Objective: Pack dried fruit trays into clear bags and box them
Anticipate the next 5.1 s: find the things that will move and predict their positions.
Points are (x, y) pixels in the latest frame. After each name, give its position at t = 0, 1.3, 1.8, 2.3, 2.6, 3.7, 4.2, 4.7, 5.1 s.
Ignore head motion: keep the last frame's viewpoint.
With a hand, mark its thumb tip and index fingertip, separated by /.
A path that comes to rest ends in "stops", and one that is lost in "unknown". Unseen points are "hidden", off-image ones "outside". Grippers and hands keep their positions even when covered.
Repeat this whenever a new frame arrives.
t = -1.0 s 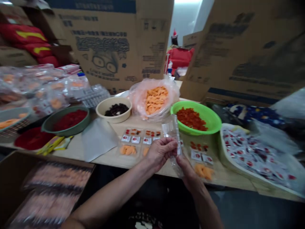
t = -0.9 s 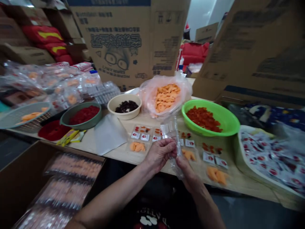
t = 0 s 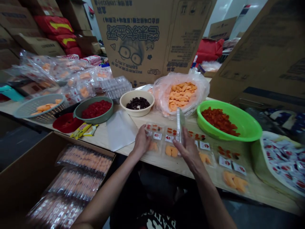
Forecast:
stack of clear plastic lids: (180, 127) (187, 142) (201, 137) (193, 143) (200, 149) (209, 144) (224, 141) (220, 149) (227, 150)
clear plastic lid: hidden hidden hidden (186, 137) (189, 139) (202, 137) (207, 146) hidden hidden
clear plastic lid: hidden hidden hidden hidden hidden hidden hidden (235, 143) (249, 146)
left hand: (151, 136)/(147, 126) (182, 141)/(180, 144) (170, 138)/(167, 132) (202, 146)/(195, 147) (208, 149)/(201, 150) (218, 145)/(211, 144) (202, 140)/(194, 143) (229, 154)/(221, 152) (241, 157)/(230, 155)
right hand: (172, 141)/(181, 127) (189, 149)/(178, 143) (197, 144)/(196, 133) unknown

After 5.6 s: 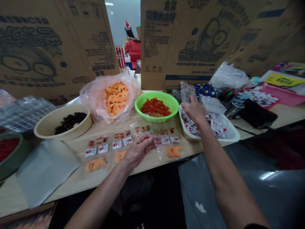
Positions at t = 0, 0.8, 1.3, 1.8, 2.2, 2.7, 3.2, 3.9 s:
stack of clear plastic lids: (189, 95) (181, 100) (181, 100) hidden hidden hidden hidden hidden
clear plastic bag: hidden hidden hidden hidden hidden (47, 167) (41, 169) (46, 169)
left hand: (155, 138)/(154, 140) (153, 153)/(151, 142) (143, 162)/(149, 151) (118, 168)/(121, 153) (111, 170)/(109, 156) (62, 178)/(58, 178) (47, 179)/(51, 180) (47, 183)/(53, 183)
right hand: (182, 106)/(191, 100) (163, 147)/(165, 137) (166, 151)/(166, 140) unknown

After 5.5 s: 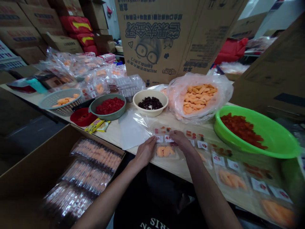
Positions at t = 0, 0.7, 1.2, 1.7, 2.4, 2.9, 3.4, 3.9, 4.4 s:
clear tray of dried fruit: (165, 142) (179, 177) (171, 164) (164, 163) (164, 156) (163, 151) (166, 148) (167, 141) (164, 136)
clear plastic bag: (144, 127) (160, 140) (161, 138) (160, 138) (154, 132) (159, 136) (165, 134) (169, 132) (164, 131)
left hand: (150, 148)/(158, 139) (152, 147)/(164, 135) (155, 158)/(170, 148) (166, 162)/(166, 147) (160, 177)/(167, 157) (163, 173)/(163, 146) (165, 170)/(166, 150) (166, 161)/(164, 138) (158, 153)/(164, 147)
right hand: (169, 134)/(168, 135) (176, 160)/(169, 155) (176, 150)/(176, 138) (170, 153)/(172, 141) unknown

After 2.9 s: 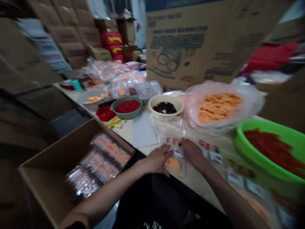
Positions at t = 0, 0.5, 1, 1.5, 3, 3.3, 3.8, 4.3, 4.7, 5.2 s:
clear tray of dried fruit: (174, 156) (178, 153) (180, 147) (178, 141) (181, 142) stops
clear tray of dried fruit: (210, 156) (210, 156) (210, 156) (210, 156) (211, 170) (164, 178) (156, 177) (155, 175) (152, 169) (157, 160)
clear plastic bag: (172, 140) (178, 140) (183, 137) (178, 136) (181, 139) stops
left hand: (172, 180)/(174, 152) (174, 176)/(178, 156) (177, 168)/(177, 144) (169, 158)/(176, 153) (145, 145)/(147, 148) (149, 141)/(148, 143) (146, 142)/(147, 144) (145, 144)/(149, 142) (142, 145)/(147, 138) (141, 146)/(151, 141)

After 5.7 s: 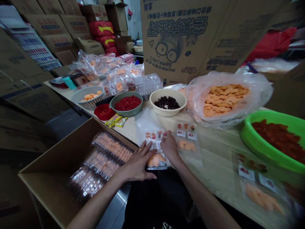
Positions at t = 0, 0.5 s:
clear tray of dried fruit: (155, 149) (153, 136)
left hand: (151, 173)/(156, 150) (152, 153)/(149, 140)
right hand: (163, 140)/(162, 135) (154, 149)/(149, 146)

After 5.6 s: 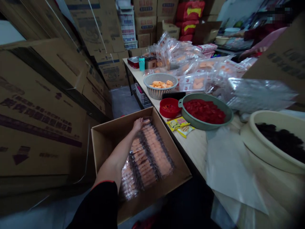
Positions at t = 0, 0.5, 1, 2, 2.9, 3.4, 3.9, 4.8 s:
clear plastic bag: hidden (242, 217) outside outside outside outside outside outside

